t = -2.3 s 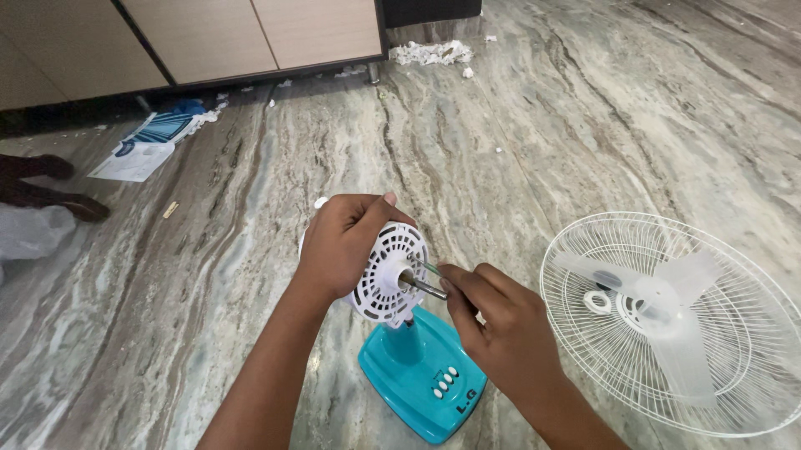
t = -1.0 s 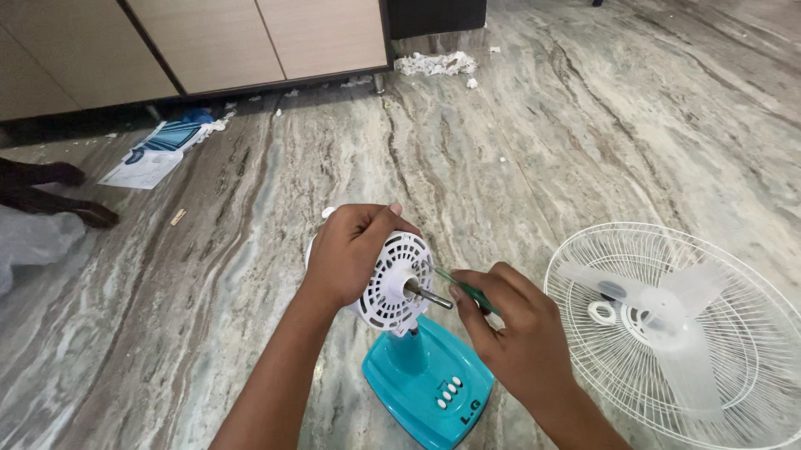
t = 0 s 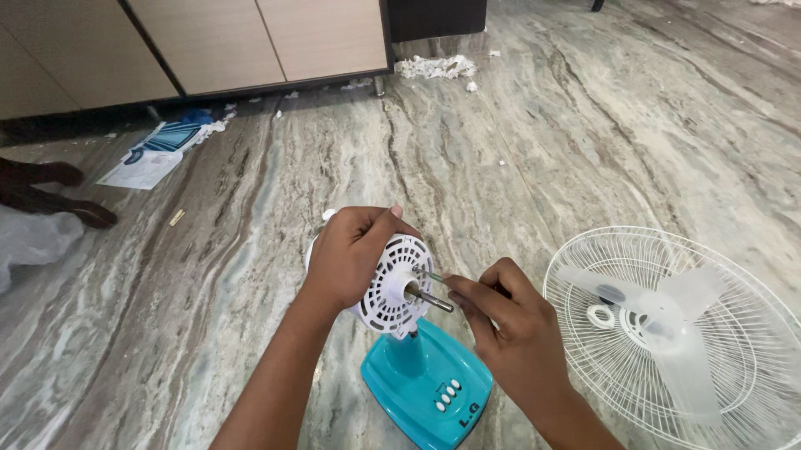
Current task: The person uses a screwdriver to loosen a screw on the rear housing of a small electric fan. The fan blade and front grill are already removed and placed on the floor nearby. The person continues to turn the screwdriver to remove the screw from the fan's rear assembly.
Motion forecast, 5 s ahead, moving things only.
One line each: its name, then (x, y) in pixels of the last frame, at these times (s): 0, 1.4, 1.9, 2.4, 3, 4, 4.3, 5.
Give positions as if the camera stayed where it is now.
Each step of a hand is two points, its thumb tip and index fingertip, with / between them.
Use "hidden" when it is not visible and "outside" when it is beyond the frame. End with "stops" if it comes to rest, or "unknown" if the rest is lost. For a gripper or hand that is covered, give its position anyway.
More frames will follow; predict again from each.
green-handled screwdriver: (443, 279) (450, 282) (456, 291) (454, 284) (456, 278) (457, 282) (458, 284) (460, 276)
left hand: (397, 210)/(415, 241) (404, 217)/(413, 245) (337, 352)/(429, 232) (383, 316)/(418, 247) (372, 312)/(421, 234) (372, 314)/(417, 232) (357, 337)/(421, 231) (379, 330)/(420, 229)
right hand: (457, 305)/(447, 278) (460, 300)/(450, 277) (470, 299)/(459, 285) (467, 302)/(459, 280) (462, 287)/(453, 272) (462, 292)/(457, 279) (467, 290)/(458, 275) (470, 283)/(461, 269)

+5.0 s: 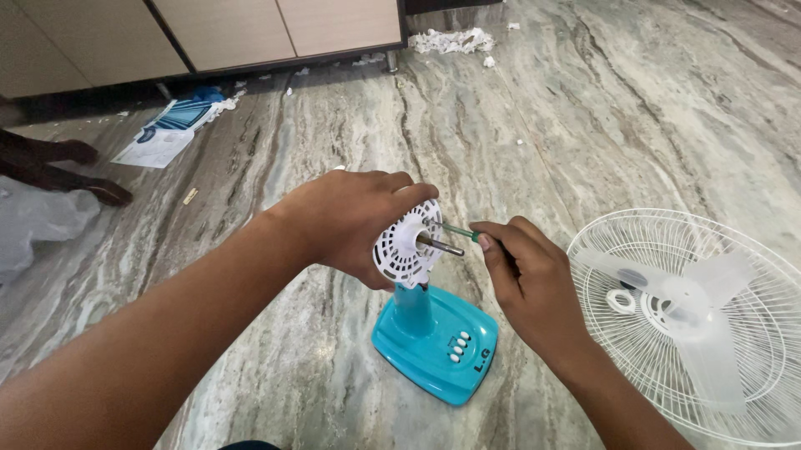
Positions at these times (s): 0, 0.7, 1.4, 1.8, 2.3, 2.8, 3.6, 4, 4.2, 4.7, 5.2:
green-handled screwdriver: (473, 235) (472, 234) (475, 234) (472, 236) (463, 231) (461, 232) (455, 237) (458, 238) (461, 238) stops
right hand: (483, 242)/(474, 228) (483, 241)/(474, 228) (488, 239)/(479, 225) (480, 243)/(473, 228) (488, 259)/(465, 229) (484, 256)/(464, 232) (465, 263)/(454, 239) (465, 258)/(459, 235) (471, 250)/(465, 231) stops

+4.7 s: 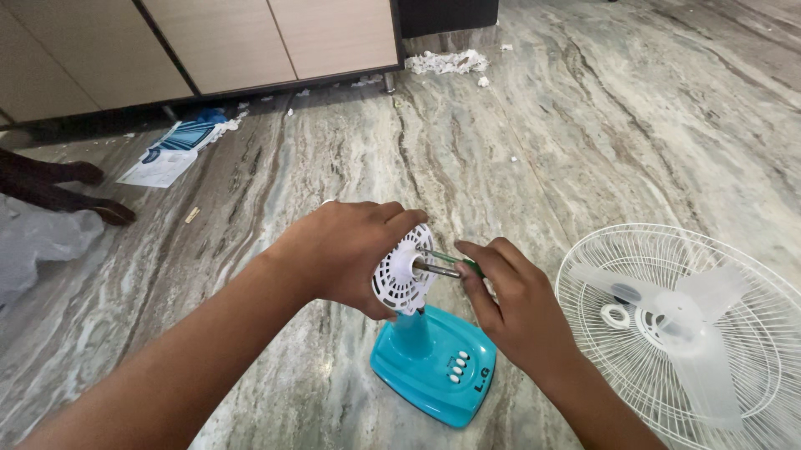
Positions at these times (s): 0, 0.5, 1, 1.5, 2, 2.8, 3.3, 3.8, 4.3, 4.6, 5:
green-handled screwdriver: (458, 261) (460, 258) (464, 258) (461, 259) (446, 256) (476, 267) (474, 265) (471, 264) (471, 265) stops
left hand: (389, 318)/(416, 219) (387, 318)/(420, 220) (385, 320)/(423, 218) (429, 237)/(429, 213) (435, 190)/(434, 210) (424, 195)/(431, 208) stops
right hand: (462, 274)/(460, 250) (465, 278)/(457, 252) (471, 272)/(465, 253) (438, 275)/(442, 258) (423, 276)/(425, 258) (475, 279)/(467, 270) (468, 275)/(460, 268) (462, 272)/(462, 259) (466, 275)/(466, 263) (464, 273)/(462, 264) (462, 281)/(462, 266)

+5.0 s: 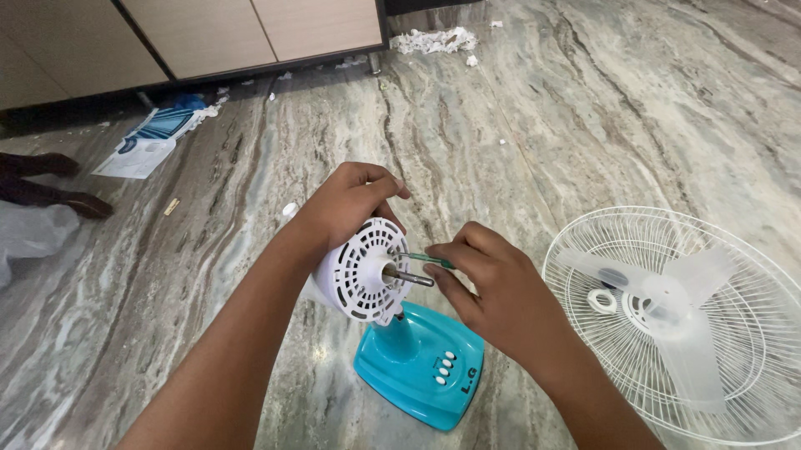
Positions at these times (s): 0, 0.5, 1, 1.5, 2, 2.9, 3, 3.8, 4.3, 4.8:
green-handled screwdriver: (437, 261) (435, 260) (436, 259) (455, 247) (418, 261) (494, 221) (510, 227) (498, 272) (506, 277) (459, 234)
teal table fan with white motor housing: (379, 299) (379, 300) (379, 300) (378, 301) (379, 307) (380, 307) (377, 306) (360, 290) (365, 294) (384, 300)
small metal screw: (397, 252) (395, 253) (396, 252) (393, 254) (422, 240) (467, 220) (486, 229) (476, 277) hidden hidden
left hand: (398, 185)/(407, 200) (398, 187)/(407, 201) (398, 186)/(407, 201) (398, 188)/(407, 200) (397, 189)/(407, 200) (398, 185)/(409, 192) (395, 184)/(408, 187) (387, 169)/(396, 181) (386, 172)/(397, 177) (384, 248)/(392, 221)
right hand: (434, 278)/(434, 261) (440, 274)/(431, 256) (440, 271)/(433, 254) (432, 265)/(434, 252) (402, 277)/(396, 249) (474, 227)/(475, 222) (487, 233)/(489, 234) (482, 278)/(487, 278) (489, 273)/(490, 280) (470, 245)/(461, 251)

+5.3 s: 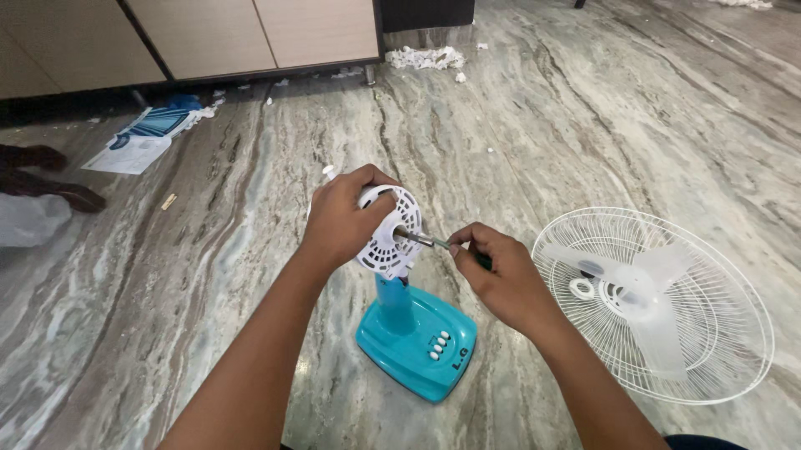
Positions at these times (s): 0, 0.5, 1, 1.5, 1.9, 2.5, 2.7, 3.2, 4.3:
green-handled screwdriver: (456, 247) (457, 276) (453, 275) (447, 272) (445, 273) (437, 268) (433, 266) (439, 269) (440, 271)
right hand: (454, 252)/(453, 253) (445, 276)/(442, 268) (442, 275)/(440, 265) (439, 275)/(437, 262) (438, 279)/(433, 259) (434, 279)/(438, 262) (437, 274)/(437, 263) (443, 280)/(439, 263) (436, 277)/(440, 271)

